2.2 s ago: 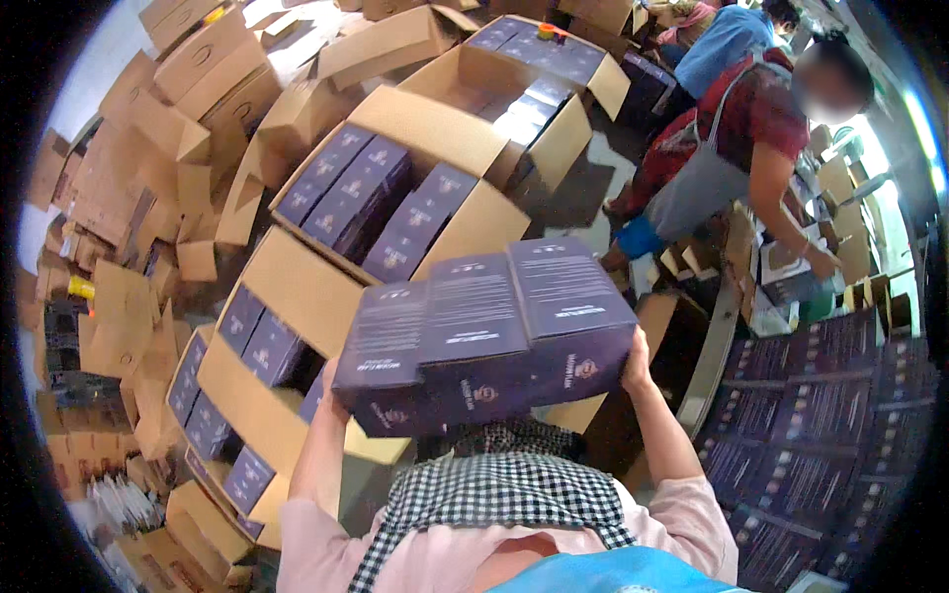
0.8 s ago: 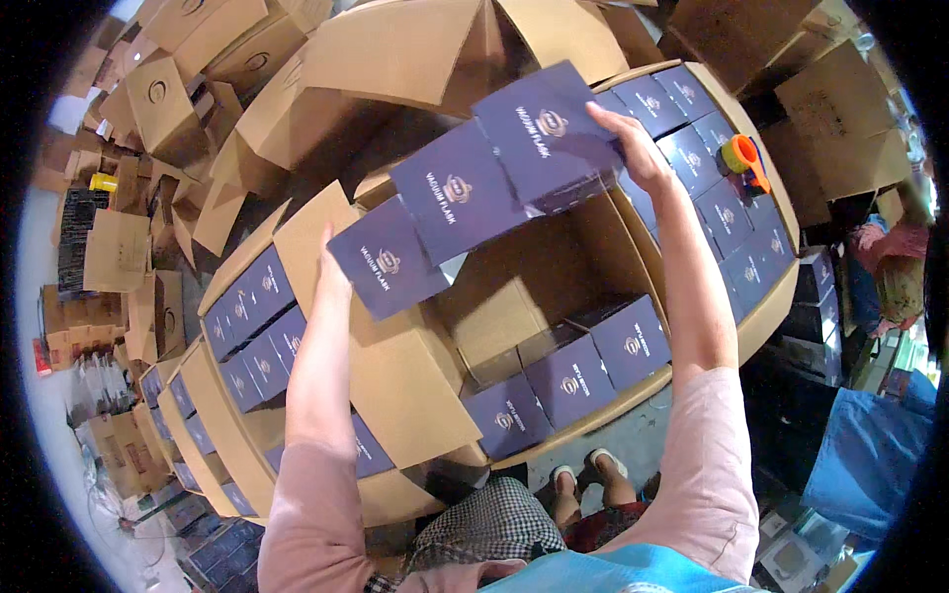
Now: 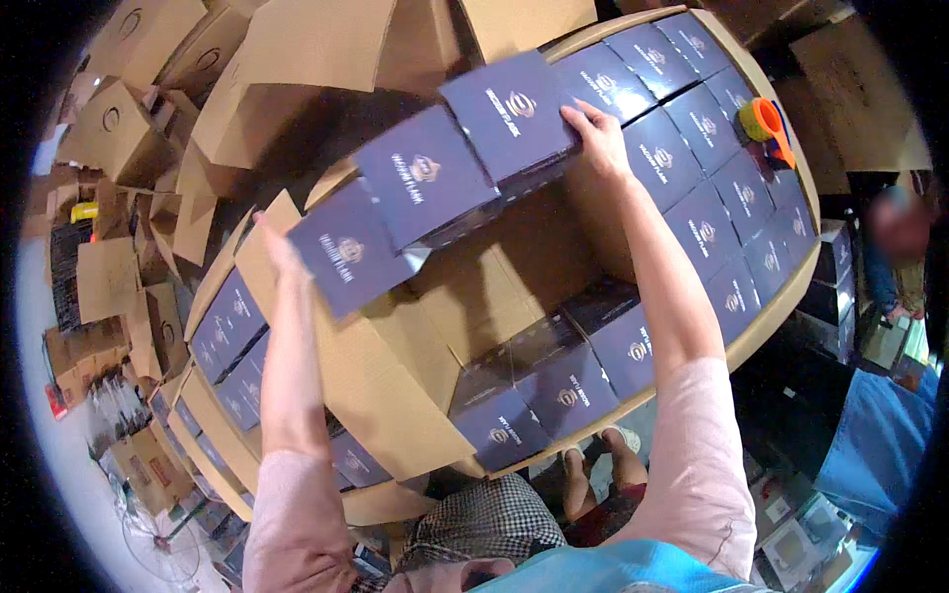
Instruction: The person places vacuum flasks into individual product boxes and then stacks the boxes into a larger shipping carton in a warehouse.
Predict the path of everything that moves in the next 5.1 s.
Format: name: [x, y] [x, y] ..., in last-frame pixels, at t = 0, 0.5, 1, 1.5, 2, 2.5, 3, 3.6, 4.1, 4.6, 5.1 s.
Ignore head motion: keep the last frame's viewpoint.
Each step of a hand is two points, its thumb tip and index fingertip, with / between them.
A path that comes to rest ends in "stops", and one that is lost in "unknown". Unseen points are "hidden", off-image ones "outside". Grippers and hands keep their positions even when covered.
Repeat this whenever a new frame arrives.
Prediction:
row of three purple flask boxes: [427, 178] [401, 188] [401, 188] [401, 188] [401, 188] hidden hidden hidden hidden hidden hidden
left hand: [248, 227]/[274, 223] [350, 295]/[298, 287] [372, 305]/[314, 301] [359, 294]/[316, 286] [353, 527]/[353, 522] [368, 589]/[372, 587] outside outside outside outside outside
right hand: [544, 111]/[538, 102] [500, 242]/[474, 245] [503, 167]/[466, 170] [430, 219]/[427, 226] [416, 499]/[414, 485] [365, 501]/[368, 495] [292, 523]/[294, 518] outside outside outside outside

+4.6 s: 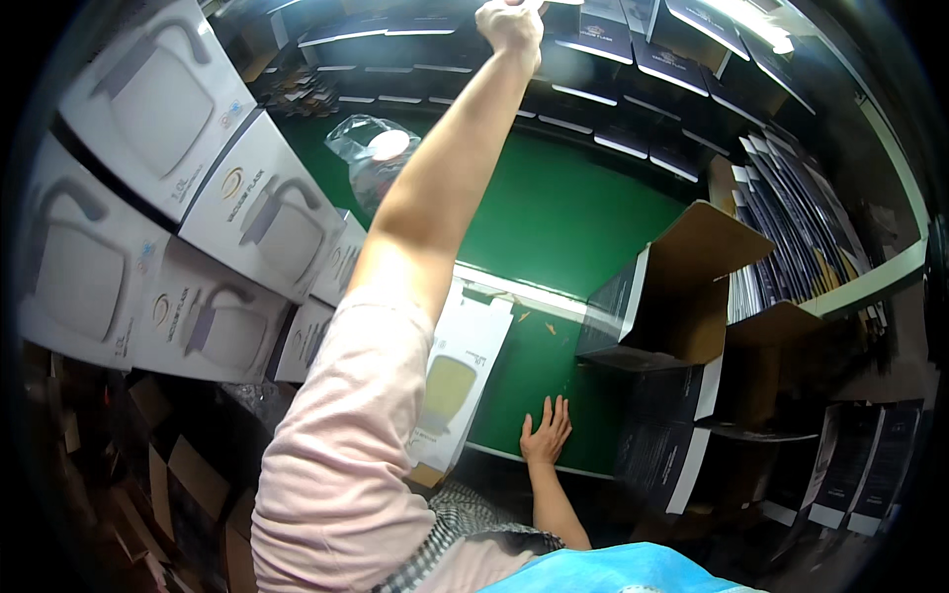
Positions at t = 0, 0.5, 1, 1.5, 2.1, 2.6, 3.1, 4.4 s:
assembled purple and white flask box: [534, 15] [480, 503] [589, 461] [582, 467] [652, 481] [597, 454] [590, 440] [566, 468]
pink flask in plastic bag: [380, 160] [380, 160] [396, 183] [438, 184] [588, 454] [601, 454] [616, 458] hidden
left hand: [542, 4]/outside [387, 470]/[411, 453] [433, 200]/[401, 176] [435, 164]/[414, 164] [498, 445]/[484, 401] [573, 456]/[556, 437] [608, 465]/[567, 443] [552, 478]/[553, 439]
right hand: [531, 418]/[552, 400] [492, 523]/[595, 470] [635, 498]/[669, 460] [632, 485]/[650, 453] [622, 478]/[650, 449] [618, 476]/[642, 444] [524, 488]/[546, 479] [599, 517]/[608, 480]

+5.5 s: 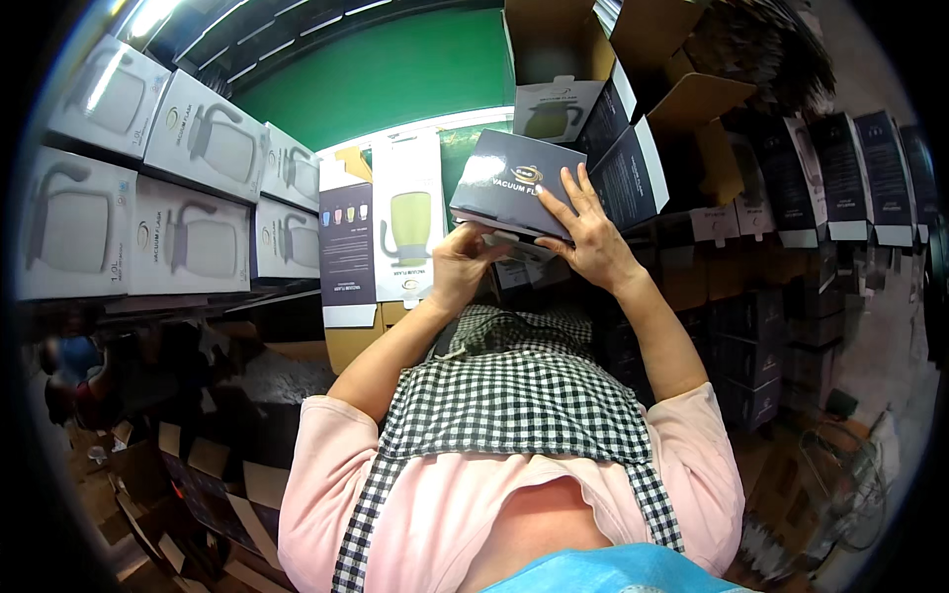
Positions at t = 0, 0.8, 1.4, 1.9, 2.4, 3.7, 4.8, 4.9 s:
assembled purple and white flask box: [519, 187] [524, 189] [519, 186] [519, 187] [516, 188] [84, 447] hidden hidden
left hand: [502, 252]/[494, 233] [476, 218]/[463, 193] [505, 253]/[513, 255] [507, 228]/[513, 246] [467, 213]/[442, 208] [96, 480]/[82, 440] [352, 316]/[332, 300] [360, 311]/[340, 302]
right hand: [539, 244]/[540, 191] [528, 256]/[523, 199] [508, 238]/[510, 224] [523, 197]/[518, 184] [511, 226]/[498, 212] [100, 451]/[75, 458] [441, 249]/[462, 244] [439, 251]/[458, 240]

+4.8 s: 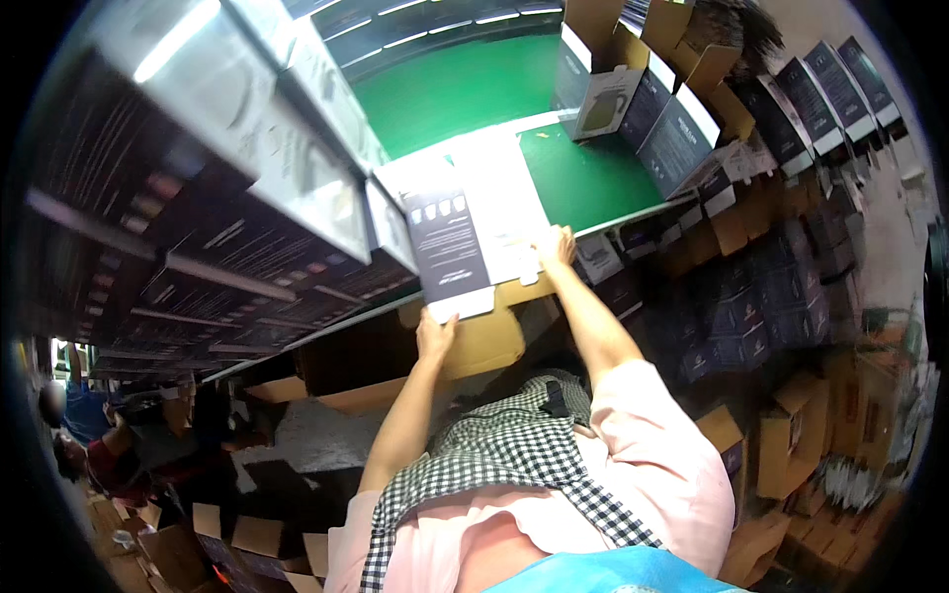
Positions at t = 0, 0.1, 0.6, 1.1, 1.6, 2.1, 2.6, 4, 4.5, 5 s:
folding purple and white flask box: [472, 234] [477, 226] [537, 164] [674, 93] [685, 57] [643, 114] [627, 128] [658, 108] [652, 86] [652, 86]
folding purple and white flask box: hidden hidden hidden [480, 226] [480, 226] [480, 226] [480, 226] [480, 226] [480, 226] [470, 156]
left hand: [456, 318]/[427, 308] [462, 314]/[433, 311] [473, 205]/[459, 198] [629, 174]/[622, 127] [571, 52]/[582, 78] [527, 121]/[514, 134] [594, 148]/[544, 112] [566, 184]/[549, 171] [544, 215]/[504, 205] [460, 185]/[451, 173]
right hand: [534, 239]/[550, 234] [534, 240]/[549, 227] [612, 188]/[614, 157] [688, 33]/[676, 45] [707, 45]/[668, 28] [617, 154]/[579, 91] [619, 135]/[612, 125] [636, 210]/[647, 176] [629, 234]/[625, 219] [594, 147]/[587, 128]

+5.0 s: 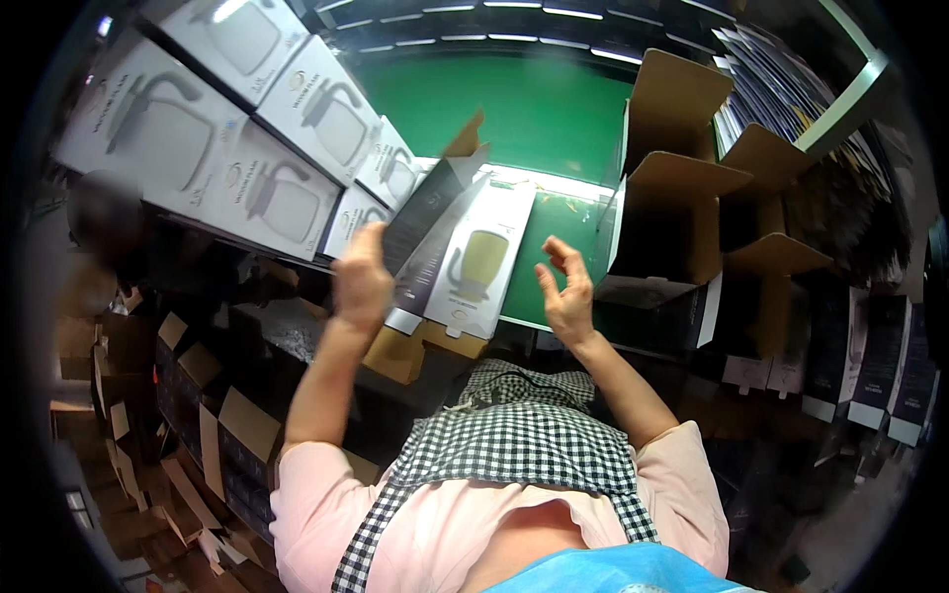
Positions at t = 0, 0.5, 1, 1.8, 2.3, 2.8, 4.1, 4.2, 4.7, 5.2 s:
folding purple and white flask box: [433, 208] [484, 255] [411, 239] [412, 273] [433, 286] [541, 167] [568, 180] stops
folding purple and white flask box: [463, 259] [463, 259] [463, 259] [463, 259] [463, 259] [463, 259] [463, 259] [440, 240] [429, 207] [481, 313]
left hand: [380, 243]/[384, 226] [432, 176]/[441, 166] [271, 247]/[334, 216] [395, 238]/[376, 195] [353, 247]/[348, 230] [490, 194]/[491, 182] [476, 275]/[444, 253] [484, 276]/[454, 252] [394, 257]/[391, 245] [367, 219]/[380, 223]
right hand: [545, 265]/[553, 240] [448, 101]/[436, 86] [489, 88]/[464, 46] [419, 242]/[418, 226] [500, 263]/[486, 257] [543, 252]/[574, 212] [495, 256]/[507, 256] [496, 252]/[520, 243] [479, 224]/[483, 207] [361, 141]/[346, 122]

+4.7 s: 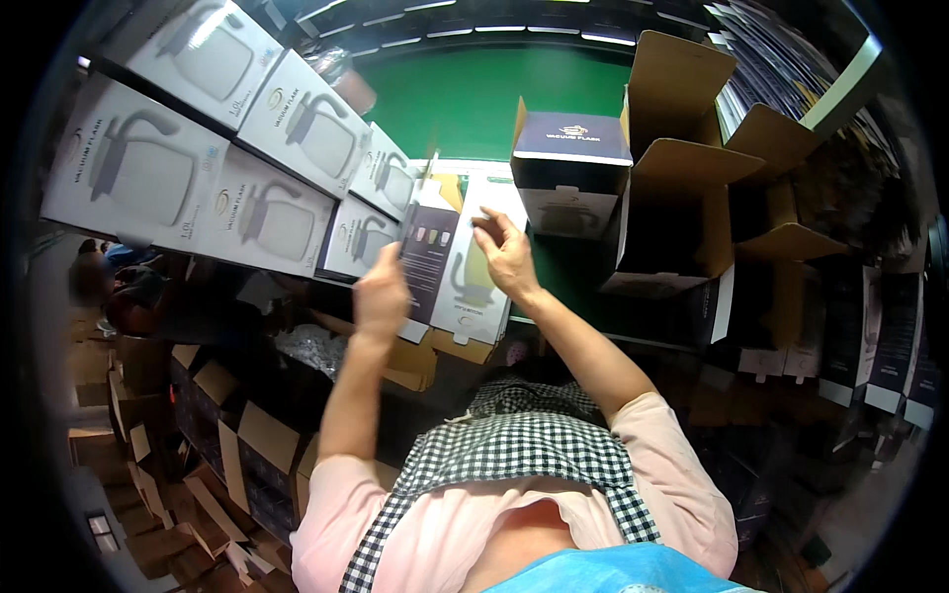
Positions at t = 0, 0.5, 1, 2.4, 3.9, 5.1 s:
folding purple and white flask box: [415, 222] [476, 334] [429, 340] [303, 413] [402, 361] [600, 261]
left hand: [392, 269]/[389, 256] [361, 234]/[375, 236] [353, 396]/[353, 331] [305, 316]/[325, 301] [335, 454]/[323, 406] [380, 71]/[357, 72]
right hand: [476, 228]/[479, 209] [335, 164]/[322, 142] [404, 164]/[412, 152] [407, 351]/[371, 283] [466, 483]/[420, 498] [557, 280]/[560, 248]

